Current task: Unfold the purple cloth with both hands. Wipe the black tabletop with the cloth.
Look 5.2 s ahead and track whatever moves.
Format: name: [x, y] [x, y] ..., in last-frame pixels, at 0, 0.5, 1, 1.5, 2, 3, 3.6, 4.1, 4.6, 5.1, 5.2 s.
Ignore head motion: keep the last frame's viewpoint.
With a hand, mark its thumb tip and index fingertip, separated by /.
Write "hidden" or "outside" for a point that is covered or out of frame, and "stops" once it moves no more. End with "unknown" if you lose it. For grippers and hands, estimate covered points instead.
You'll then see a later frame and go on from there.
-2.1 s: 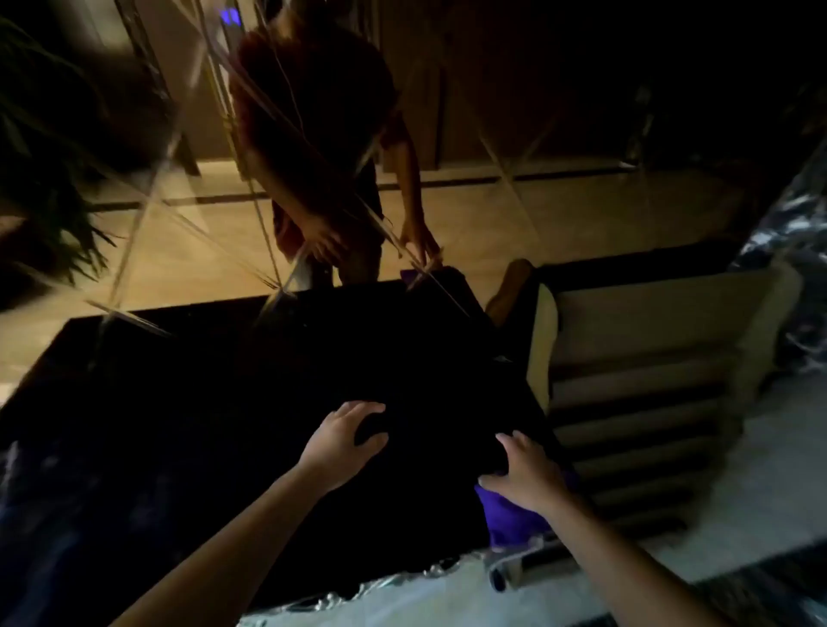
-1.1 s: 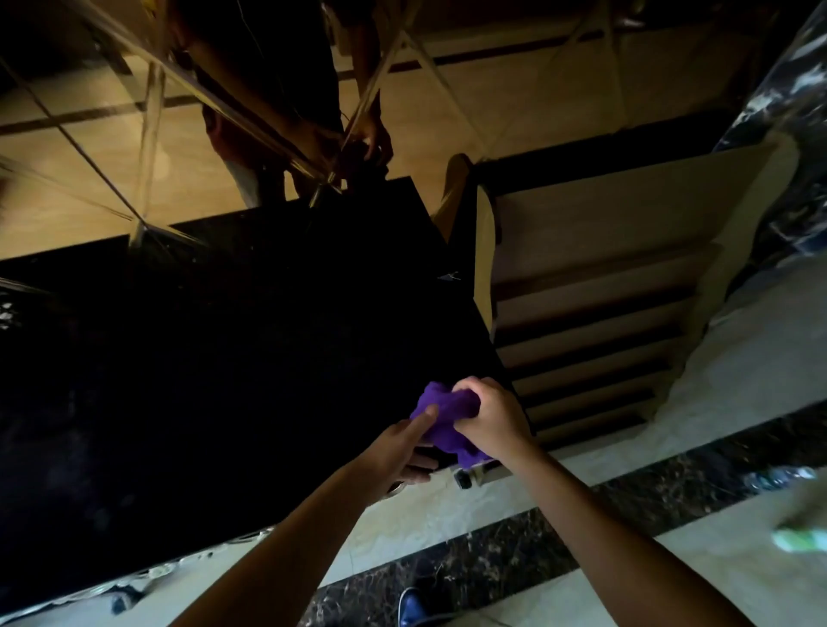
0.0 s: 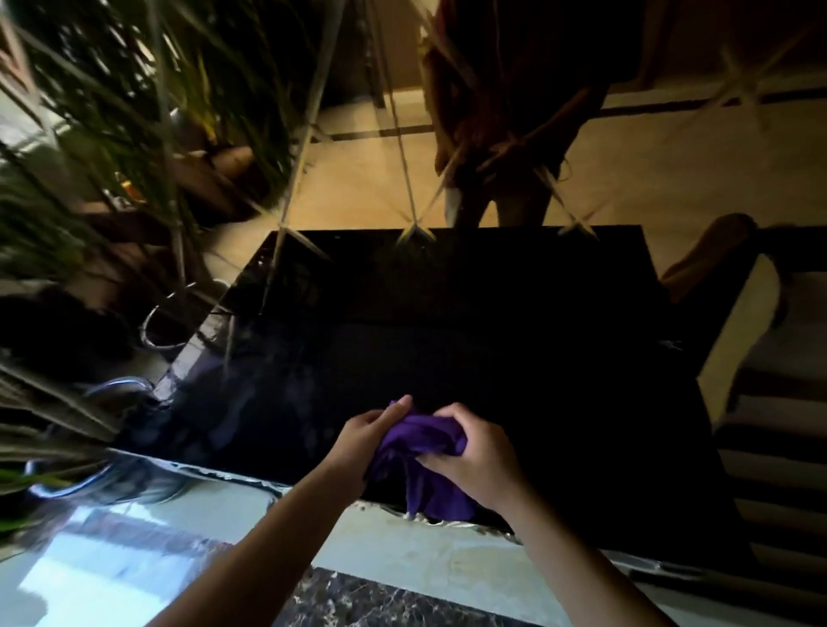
purple cloth: [421, 463] [371, 368] [321, 354] [238, 330] [170, 367] [369, 368] [164, 380] [191, 427] [366, 403] [315, 364] [274, 359]
left hand: [411, 401]/[417, 423] [190, 405]/[195, 410] [126, 403]/[127, 405] [136, 403]/[137, 406] [140, 402]/[140, 402] [140, 392]/[136, 404] [118, 383]/[121, 396] [138, 413]/[139, 406] [150, 418]/[142, 409] [137, 409]/[138, 411] [137, 408]/[140, 409]
right hand: [416, 460]/[430, 426] [390, 364]/[397, 356] [327, 359]/[352, 341] [235, 333]/[252, 317] [157, 387]/[166, 364] [367, 381]/[386, 361] [153, 398]/[167, 375] [198, 436]/[210, 408] [373, 413]/[395, 391] [313, 374]/[333, 356] [274, 369]/[290, 350]

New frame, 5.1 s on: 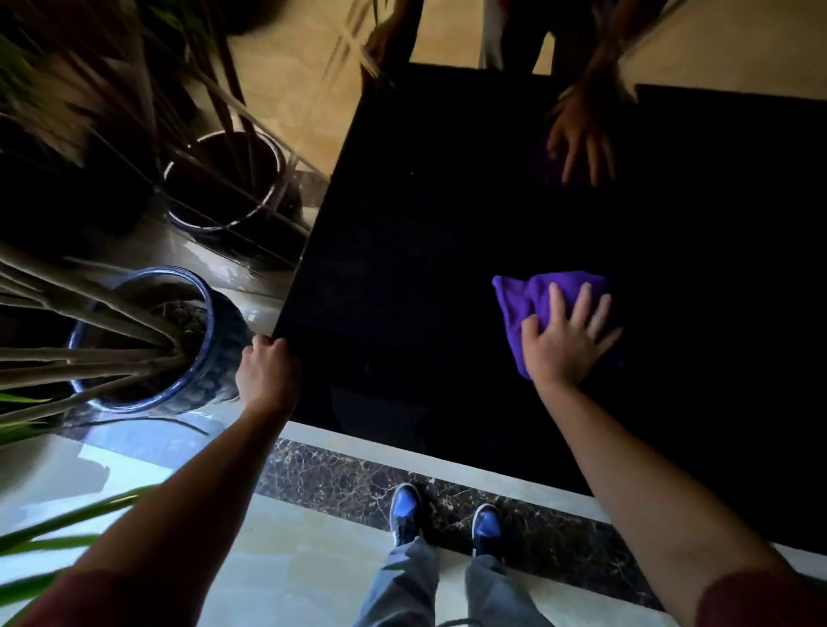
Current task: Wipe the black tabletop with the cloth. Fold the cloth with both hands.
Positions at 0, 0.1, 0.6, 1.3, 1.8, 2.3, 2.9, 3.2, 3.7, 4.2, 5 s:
purple cloth: [552, 313] [483, 299] [350, 301] [782, 327] outside [556, 379] [799, 452] outside outside outside outside
left hand: [285, 362]/[280, 360] [284, 360]/[281, 357] [338, 352]/[318, 338] [479, 350]/[455, 316] [519, 363]/[493, 340] [479, 384]/[469, 363] [481, 380]/[461, 379] [571, 391]/[563, 384] outside outside outside
right hand: [535, 323]/[555, 296] [469, 309]/[484, 280] [347, 316]/[344, 279] [780, 342]/[803, 309] outside [544, 399]/[545, 360] [800, 464]/[826, 431] outside outside outside outside

